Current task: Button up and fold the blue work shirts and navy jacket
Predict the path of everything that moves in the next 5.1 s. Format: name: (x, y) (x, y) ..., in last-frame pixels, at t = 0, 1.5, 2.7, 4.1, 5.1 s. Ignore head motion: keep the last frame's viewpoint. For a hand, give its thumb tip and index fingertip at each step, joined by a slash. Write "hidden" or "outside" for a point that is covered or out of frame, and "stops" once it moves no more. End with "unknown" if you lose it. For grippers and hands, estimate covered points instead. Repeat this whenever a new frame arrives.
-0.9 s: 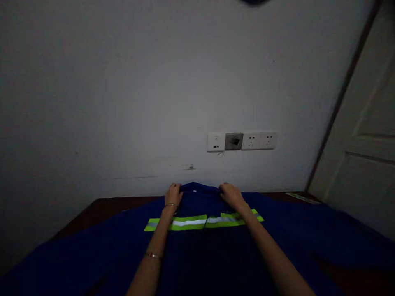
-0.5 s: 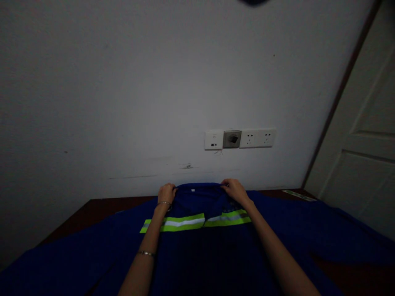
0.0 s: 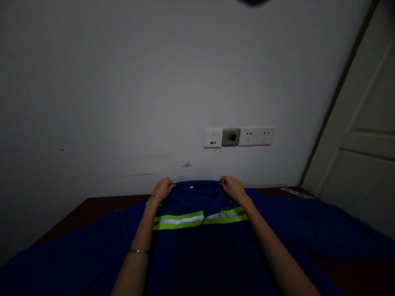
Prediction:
dark blue work shirt with reflective stripe: (204, 249) (201, 251) (202, 248) (208, 257) (205, 265)
left hand: (175, 185)/(174, 188) (178, 189)/(174, 183) (173, 188)/(174, 187) (204, 196)/(203, 198) (131, 226)/(131, 231)
right hand: (222, 183)/(220, 181) (191, 207)/(190, 201) (191, 177)/(189, 177) (216, 179)/(220, 181) (188, 289)/(184, 262)

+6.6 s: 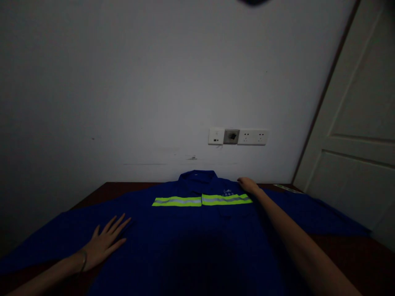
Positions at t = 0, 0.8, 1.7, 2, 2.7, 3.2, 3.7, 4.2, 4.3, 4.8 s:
dark blue work shirt with reflective stripe: (204, 243) (204, 243) (204, 243) (204, 244) (205, 250) stops
left hand: (126, 237)/(130, 219) (126, 238)/(130, 219) (125, 239)/(131, 220) (68, 225)/(66, 225) (11, 247)/(3, 261) (86, 178)/(84, 186) (144, 220)/(145, 220) (132, 217)/(138, 205) (136, 216)/(141, 203) (141, 197)/(144, 188)
right hand: (238, 183)/(237, 181) (230, 180)/(231, 182) (216, 180)/(216, 178) (188, 221)/(187, 221) (197, 237)/(194, 238) (171, 206)/(173, 193) (145, 199)/(147, 200) (151, 216)/(154, 211) (151, 215)/(154, 210) (161, 205)/(161, 189)

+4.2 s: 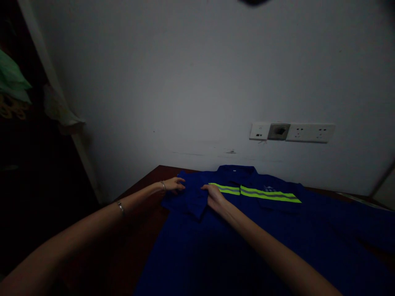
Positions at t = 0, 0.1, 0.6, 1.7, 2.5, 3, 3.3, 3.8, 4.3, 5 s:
left hand: (185, 188)/(187, 181) (188, 188)/(189, 181) (193, 174)/(194, 169) (186, 168)/(185, 170) (192, 175)/(190, 178) (191, 175)/(189, 178) (189, 176)/(187, 181) (189, 175)/(185, 178) (178, 202)/(174, 199) (173, 203)/(172, 203)
right hand: (201, 189)/(203, 186) (200, 188)/(203, 185) (209, 182)/(208, 171) (275, 207)/(262, 191) (295, 231)/(286, 223) (296, 225)/(293, 216) (300, 220)/(296, 210) (301, 227)/(296, 212) (311, 267)/(290, 248) (309, 265)/(288, 255)

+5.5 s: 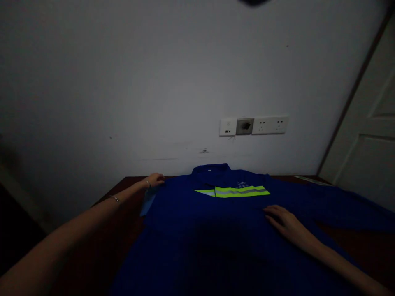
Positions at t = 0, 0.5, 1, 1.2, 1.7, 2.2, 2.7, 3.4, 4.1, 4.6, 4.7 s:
dark blue work shirt with reflective stripe: (217, 235) (220, 235) (219, 236) (219, 237) (244, 243) (242, 236) (232, 228) (230, 226) (251, 245) (237, 267) (234, 262)
left hand: (164, 182)/(164, 181) (165, 182)/(163, 182) (164, 183)/(162, 184) (166, 182)/(167, 179) (227, 187)/(230, 184) (284, 199)/(278, 189) (286, 203)/(278, 193) (287, 204)/(278, 194) (239, 157)/(241, 157) (181, 166)/(182, 168) (173, 178)/(174, 180)
right hand: (267, 216)/(261, 212) (264, 215)/(263, 220) (264, 215)/(265, 220) (267, 216)/(265, 216) (345, 233)/(332, 226) outside (372, 201)/(365, 199) (376, 194)/(367, 195) (368, 105)/(355, 106) (244, 141)/(236, 142) unknown

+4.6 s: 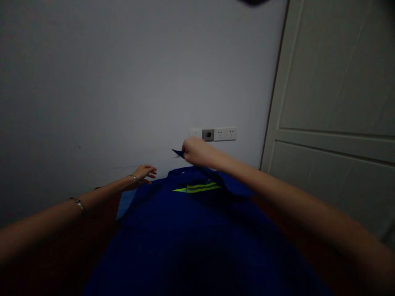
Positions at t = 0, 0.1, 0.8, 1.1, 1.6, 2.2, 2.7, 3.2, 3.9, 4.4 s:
left hand: (156, 169)/(157, 171) (148, 179)/(150, 182) (149, 235)/(140, 239) (144, 237)/(136, 243) (139, 235)/(130, 242) (146, 295)/(152, 283) (136, 285)/(139, 280) (181, 225)/(178, 229) (220, 171)/(216, 171) (216, 170)/(216, 172)

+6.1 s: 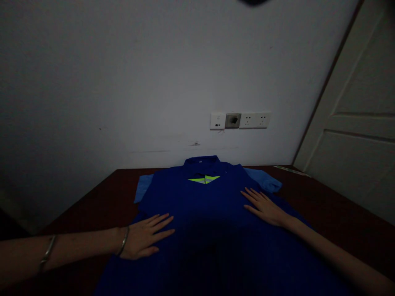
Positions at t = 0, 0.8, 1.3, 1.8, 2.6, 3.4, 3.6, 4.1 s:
dark blue work shirt with reflective stripe: (210, 226) (210, 226) (210, 226) (218, 233) (221, 192) (207, 206) (208, 208) (205, 210)
left hand: (154, 251)/(175, 232) outside outside outside (126, 170)/(126, 160) (161, 174)/(158, 175) stops
right hand: (247, 208)/(241, 192) outside outside outside (347, 173)/(345, 161) (254, 168)/(247, 159) (251, 167)/(243, 158) (245, 166)/(242, 163)

